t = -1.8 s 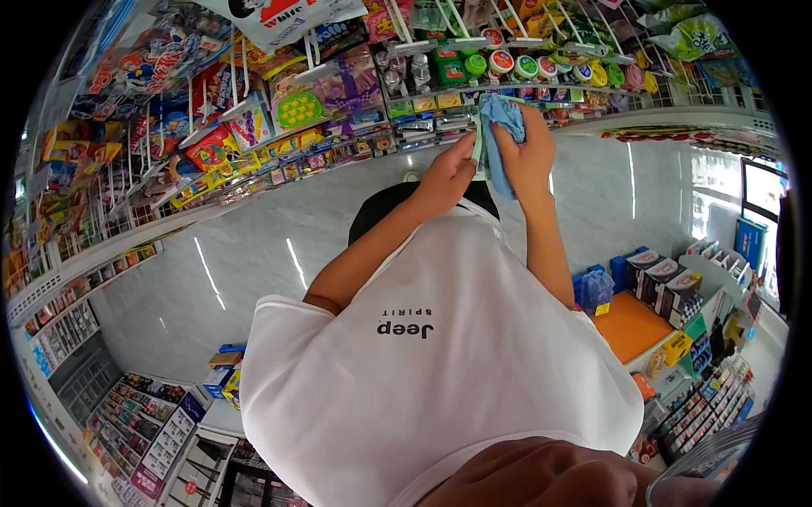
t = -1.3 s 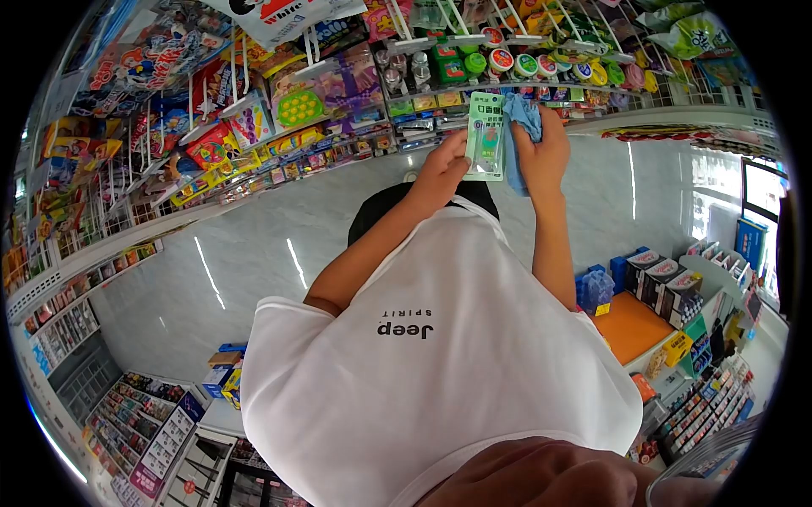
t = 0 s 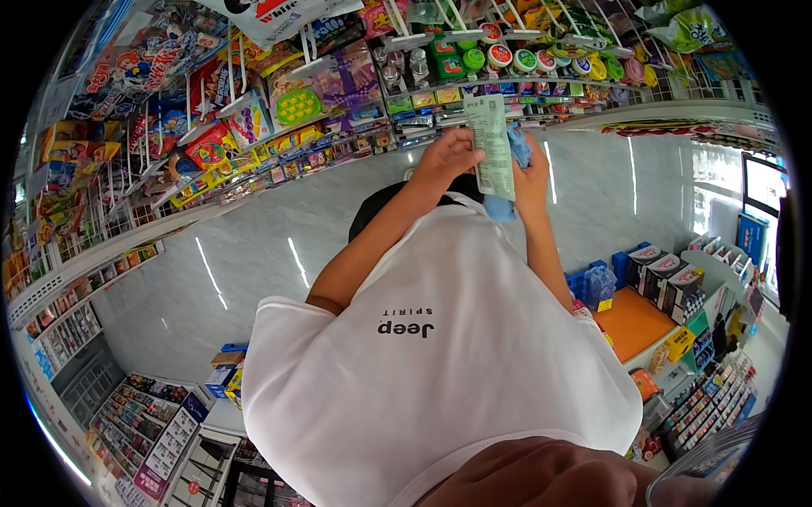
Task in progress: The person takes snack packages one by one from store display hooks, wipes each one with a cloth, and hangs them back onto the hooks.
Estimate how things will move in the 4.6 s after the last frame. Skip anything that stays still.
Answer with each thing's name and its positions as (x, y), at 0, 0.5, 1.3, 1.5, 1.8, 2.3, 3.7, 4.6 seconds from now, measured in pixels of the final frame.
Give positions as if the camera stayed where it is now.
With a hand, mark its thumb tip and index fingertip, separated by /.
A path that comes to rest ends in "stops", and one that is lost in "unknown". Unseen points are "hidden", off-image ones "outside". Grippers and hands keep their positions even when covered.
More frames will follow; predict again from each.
blue cleaning cloth: (516, 155) (516, 150) (502, 147) (518, 127) (508, 129) (499, 124) (511, 135) (498, 137)
green blister pack: (491, 146) (472, 134) (474, 133) (482, 139) (478, 138) (479, 123) (480, 116) (504, 73)
left hand: (479, 154)/(480, 139) (471, 144)/(461, 132) (471, 145)/(459, 131) (479, 153)/(467, 138) (479, 155)/(469, 138) (473, 139)/(468, 118) (463, 135)/(470, 118) (474, 108)/(488, 102)
right hand: (500, 148)/(504, 134) (510, 143)/(519, 128) (496, 146)/(507, 127) (514, 124)/(526, 107) (502, 124)/(511, 105) (494, 128)/(502, 102) (509, 133)/(518, 114) (499, 142)/(495, 117)

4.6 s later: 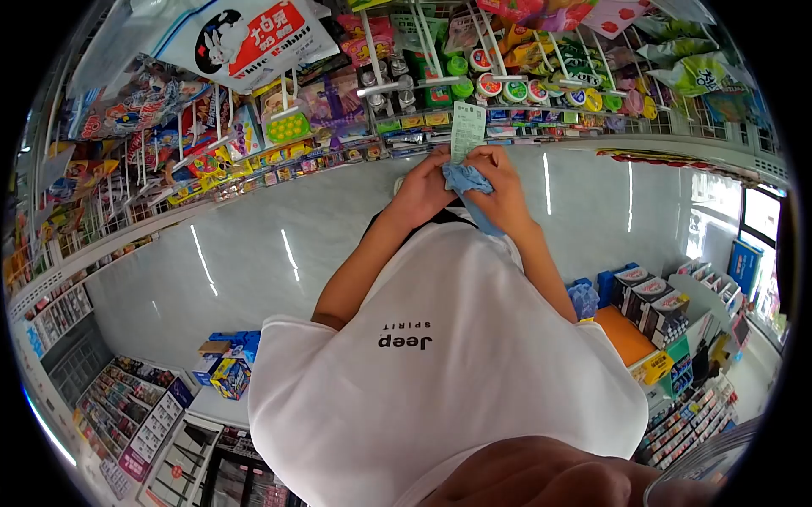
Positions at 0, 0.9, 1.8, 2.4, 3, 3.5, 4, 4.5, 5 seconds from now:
blue cleaning cloth: (468, 183) (501, 152) (528, 163) (540, 170) (537, 160) (532, 158) (544, 152) (530, 160) (542, 152)
green blister pack: (467, 137) (512, 110) (490, 38) (492, 46) stops
pale pink blister pack: (463, 32) (463, 32) (463, 32) (466, 35) (514, 111) (522, 132) (520, 150) (532, 146) (543, 155)
left hand: (447, 152)/(463, 145) (445, 126)/(426, 120) (431, 78)/(414, 70) (447, 53)/(443, 47) (480, 123)/(478, 120) (483, 141)/(482, 136) (491, 161)/(487, 155) (505, 158)/(507, 142) (517, 166)/(519, 145)
right hand: (468, 187)/(467, 163) (503, 154)/(493, 130) (524, 162)/(525, 146) (538, 169)/(540, 154) (534, 162)/(538, 147) (531, 158)/(532, 140) (545, 142)/(546, 128) (530, 159)/(537, 141) (542, 151)/(552, 132)

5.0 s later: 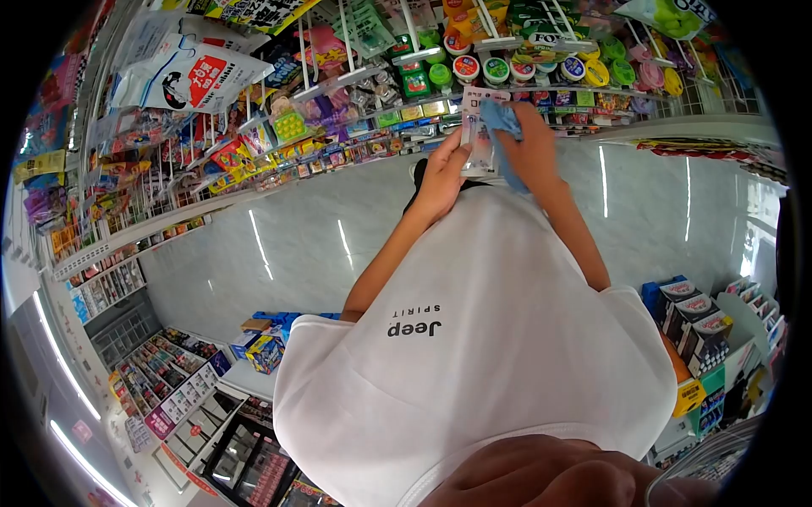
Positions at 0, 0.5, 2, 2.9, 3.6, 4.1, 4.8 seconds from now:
blue cleaning cloth: (500, 128) (501, 108) (505, 145) (500, 139) (509, 124) stops
pale pink blister pack: (481, 129) (486, 137) (460, 114) (474, 132) (480, 132) (479, 133) (488, 139)
left hand: (470, 146)/(477, 124) (475, 148)/(480, 125) (448, 125)/(456, 112) (464, 134)/(469, 119) (475, 140)/(479, 128) (474, 139)/(478, 124) (485, 149)/(486, 125)
right hand: (500, 128)/(508, 104) (503, 124)/(501, 93) (517, 154)/(509, 131) (496, 142)/(495, 118) (505, 123)/(511, 101) (504, 125)/(510, 102) (505, 122)/(510, 95)

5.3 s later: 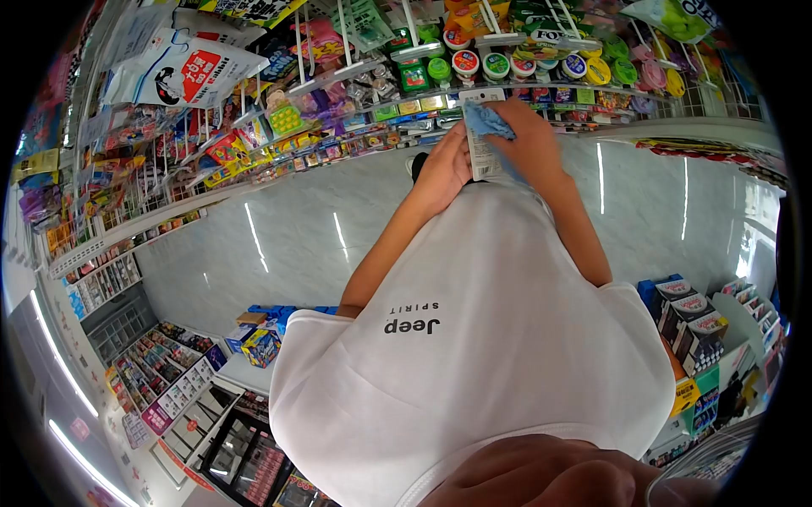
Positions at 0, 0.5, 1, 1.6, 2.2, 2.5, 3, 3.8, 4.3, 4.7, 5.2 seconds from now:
blue cleaning cloth: (488, 125) (467, 162) (483, 146) (501, 132) (484, 147) (503, 141) (509, 139) (510, 136) (517, 137) (514, 136) (528, 144)
pale pink blister pack: (485, 134) (451, 112) (445, 113) (471, 131) (459, 125) (424, 96) (425, 71) (421, 37) (412, 12) stops
left hand: (464, 128)/(484, 121) (441, 122)/(447, 105) (438, 122)/(440, 103) (461, 135)/(471, 119) (454, 131)/(455, 118) (430, 94)/(426, 84) (433, 69)/(429, 58) (403, 32)/(418, 32) (402, 36)/(404, 33) (460, 50)/(446, 34) (472, 40)/(449, 24)
right hand: (491, 135)/(488, 107) (477, 169)/(467, 147) (490, 153)/(483, 129) (494, 135)/(500, 111) (483, 153)/(483, 125) (499, 147)/(502, 121) (505, 145)/(510, 121) (507, 140)/(512, 119) (514, 141)/(520, 120) (512, 140)/(518, 119) (524, 148)/(530, 128)

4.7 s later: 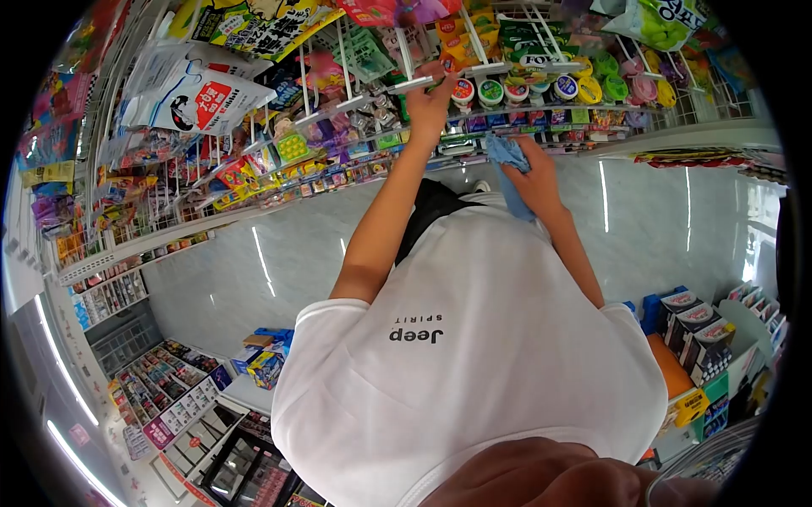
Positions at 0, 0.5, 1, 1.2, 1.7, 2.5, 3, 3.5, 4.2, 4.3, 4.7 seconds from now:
blue cleaning cloth: (506, 161) (520, 168) (518, 170) (519, 171) (529, 171) (518, 156) (517, 155) (520, 155) (506, 159) (490, 167) (490, 165)
yellow-orange snack pouch: (467, 43) (467, 43) (467, 43) (468, 43) (481, 92) (483, 169) (486, 173) (491, 174) stops
left hand: (453, 80)/(440, 64) (465, 69)/(443, 54) (470, 70)/(454, 52) (467, 73)/(458, 65) (468, 95)/(468, 88) (477, 169)/(486, 156) (478, 172)/(485, 159) (485, 178)/(492, 166) (492, 180)/(500, 170) (490, 181)/(498, 173) (473, 163)/(498, 162)
right hand: (505, 164)/(509, 144) (516, 172)/(521, 152) (514, 174)/(519, 154) (516, 176)/(521, 157) (523, 168)/(530, 150) (515, 151)/(522, 131) (513, 156)/(521, 136) (514, 155)/(522, 134) (500, 166)/(504, 140) (495, 174)/(495, 149) (494, 176)/(491, 152)

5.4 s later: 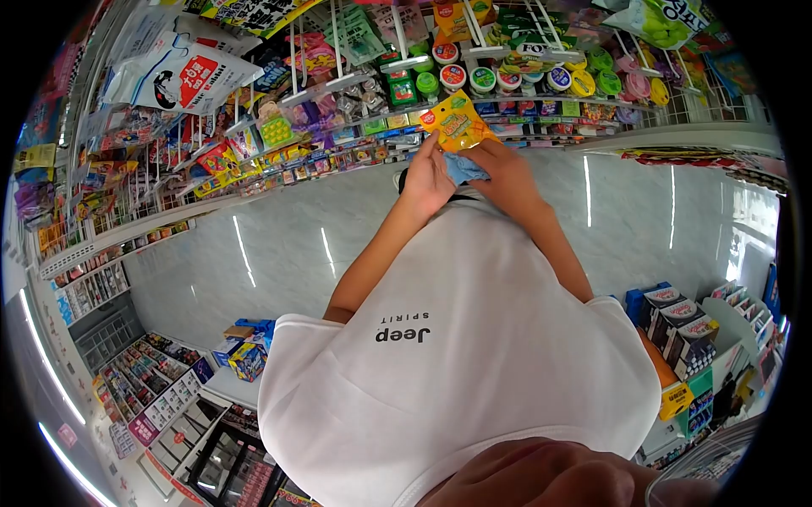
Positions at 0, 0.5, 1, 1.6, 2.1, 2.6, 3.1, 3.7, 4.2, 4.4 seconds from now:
blue cleaning cloth: (464, 169) (497, 146) (511, 147) (486, 156) (498, 149) (503, 150) (503, 157) (532, 141) (504, 146) (489, 159)
yellow-orange snack pouch: (459, 128) (450, 134) (460, 138) (471, 146) (481, 156) (476, 158) (479, 175) (462, 143) (461, 138) (458, 134)
left hand: (437, 130)/(461, 124) (430, 129)/(457, 121) (443, 136)/(464, 128) (452, 143)/(469, 140) (454, 140)/(483, 142) (466, 161)/(476, 145) (474, 169)/(488, 159) (460, 155)/(465, 141) (469, 156)/(465, 137) (468, 153)/(463, 133)
right hand: (470, 183)/(464, 157) (495, 156)/(499, 131) (506, 150)/(512, 128) (482, 163)/(487, 138) (492, 151)/(499, 130) (497, 145)/(502, 132) (495, 142)/(492, 134) (533, 122)/(529, 118) (498, 149)/(505, 128) (487, 161)/(492, 139)

